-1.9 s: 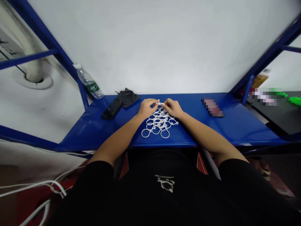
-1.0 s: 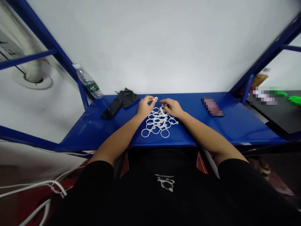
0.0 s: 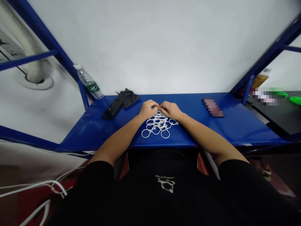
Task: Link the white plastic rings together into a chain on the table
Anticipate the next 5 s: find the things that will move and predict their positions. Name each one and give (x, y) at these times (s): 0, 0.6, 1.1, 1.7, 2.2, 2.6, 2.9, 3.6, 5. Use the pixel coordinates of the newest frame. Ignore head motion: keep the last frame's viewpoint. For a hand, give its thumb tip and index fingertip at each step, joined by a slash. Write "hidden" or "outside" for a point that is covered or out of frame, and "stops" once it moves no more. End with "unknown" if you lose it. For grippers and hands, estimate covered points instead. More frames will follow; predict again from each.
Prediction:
white plastic ring: hidden hidden hidden (164, 107) (161, 105) (161, 102) (160, 102) (160, 102) (165, 99)
left hand: (155, 107)/(159, 108) (162, 113)/(162, 109) (160, 110)/(160, 110) (160, 112)/(160, 113) (159, 107)/(161, 103) (159, 105)/(160, 103) (159, 106)/(160, 105) (158, 103)/(159, 102) (159, 107)/(160, 104)
right hand: (159, 109)/(159, 109) (162, 109)/(160, 108) (165, 107)/(163, 107) (165, 105)/(162, 105) (161, 104)/(160, 104) (161, 103)/(160, 102) (161, 105)/(159, 104) (160, 105)/(158, 101) (161, 106)/(159, 106)

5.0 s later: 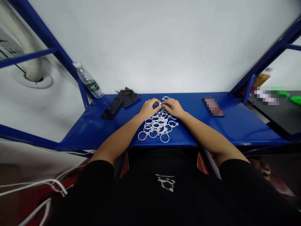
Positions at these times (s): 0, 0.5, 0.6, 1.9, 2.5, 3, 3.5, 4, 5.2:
white plastic ring: hidden hidden hidden hidden (163, 111) (164, 108) (160, 103) (160, 105) (160, 102)
left hand: (160, 107)/(160, 103) (160, 105)/(160, 104) (160, 105)/(160, 104) (158, 103)/(159, 100) (161, 111)/(162, 111) (161, 111)/(164, 106) (160, 107)/(158, 110) (159, 105)/(159, 106) (161, 112)/(162, 112)
right hand: (162, 105)/(159, 106) (161, 105)/(159, 105) (161, 105)/(159, 105) (164, 101)/(163, 101) (164, 107)/(163, 107) (166, 104)/(166, 106) (161, 104)/(160, 102) (161, 105)/(160, 106) (167, 106)/(165, 106)

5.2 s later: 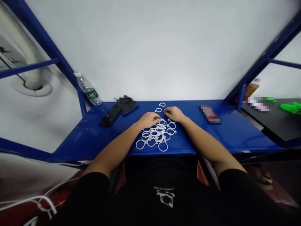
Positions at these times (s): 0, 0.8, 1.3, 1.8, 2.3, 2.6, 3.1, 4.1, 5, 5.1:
white plastic ring: hidden (169, 115) (163, 115) (161, 116) (165, 111) (170, 107) stops
white plastic ring: hidden hidden hidden hidden hidden (162, 122) (162, 119) (163, 113) (164, 109) (164, 109)
left hand: (159, 120)/(160, 119) (159, 120)/(160, 120) (159, 117)/(159, 116) (159, 116)/(158, 118) (158, 116)/(158, 118) (159, 119)/(159, 119) (159, 116)/(160, 118) (158, 114)/(159, 113) (159, 120)/(159, 120) (159, 120)/(159, 120)
right hand: (165, 113)/(163, 113) (167, 119)/(166, 118) (160, 117)/(160, 117) (158, 117)/(159, 118) (167, 109)/(165, 108) (166, 112)/(165, 113) (162, 117)/(163, 118) (165, 107)/(164, 106) (167, 115)/(166, 115) (164, 118)/(164, 117)

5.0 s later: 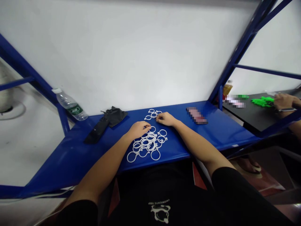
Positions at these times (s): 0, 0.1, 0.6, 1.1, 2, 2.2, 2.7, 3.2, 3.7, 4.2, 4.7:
white plastic ring: (152, 129) (152, 129) (153, 127) (152, 125) (150, 123) (150, 124) (152, 119) (153, 115) hidden hidden hidden
white plastic ring: hidden hidden hidden hidden hidden hidden (144, 134) (148, 124) (148, 124) (154, 115) (154, 115)
left hand: (150, 127)/(150, 128) (150, 128)/(151, 128) (149, 128)/(150, 128) (148, 128)/(149, 127) (147, 123)/(149, 122) (148, 123)/(149, 123) (146, 125)/(147, 123) (148, 123)/(148, 123) (149, 122)/(149, 123) (142, 125)/(141, 123) (140, 125)/(137, 127)
right hand: (157, 121)/(156, 122) (155, 125)/(155, 124) (156, 126)/(153, 127) (154, 127)/(154, 127) (150, 125)/(148, 123) (151, 124)/(149, 124) (154, 116)/(152, 115) (150, 123)/(146, 122) (149, 122)/(149, 123) (157, 115)/(158, 117) (153, 121)/(151, 120)

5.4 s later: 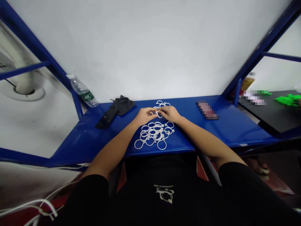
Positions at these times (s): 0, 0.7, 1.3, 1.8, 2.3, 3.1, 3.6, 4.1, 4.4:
white plastic ring: (170, 125) (170, 125) (170, 125) (170, 125) (161, 119) (159, 116) (159, 110) hidden hidden
white plastic ring: hidden hidden hidden hidden hidden hidden (158, 121) (159, 114) (159, 109)
left hand: (158, 114)/(157, 111) (156, 113)/(156, 113) (154, 112)/(156, 109) (159, 123)/(159, 122) (158, 117)/(157, 119) (157, 114)/(157, 115) (158, 120)/(157, 122) (157, 113)/(159, 114) (156, 111)/(159, 109)
right hand: (158, 112)/(156, 112) (158, 113)/(156, 114) (161, 108)/(159, 105) (167, 122)/(164, 121) (162, 116)/(160, 116) (159, 114)/(159, 116) (161, 119)/(160, 119) (157, 114)/(160, 115) (159, 109)/(160, 111)

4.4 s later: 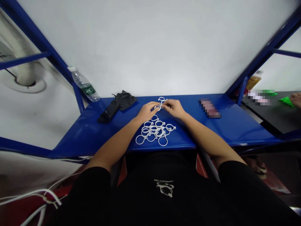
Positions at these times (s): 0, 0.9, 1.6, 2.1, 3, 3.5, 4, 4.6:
white plastic ring: (159, 124) (159, 124) (159, 124) (159, 124) (157, 122) (158, 111) (158, 110) (163, 105)
left hand: (158, 108)/(160, 105) (159, 109)/(159, 110) (160, 112)/(161, 108) (159, 112)/(160, 114) (159, 118)/(162, 116) (155, 110)/(157, 110) (160, 113)/(160, 110) (149, 120)/(152, 121)
right hand: (161, 105)/(162, 107) (160, 109)/(158, 109) (167, 102)/(166, 102) (162, 110)/(161, 111) (167, 103)/(166, 101) (161, 111)/(159, 110) (160, 111)/(160, 113) (164, 106)/(162, 106)

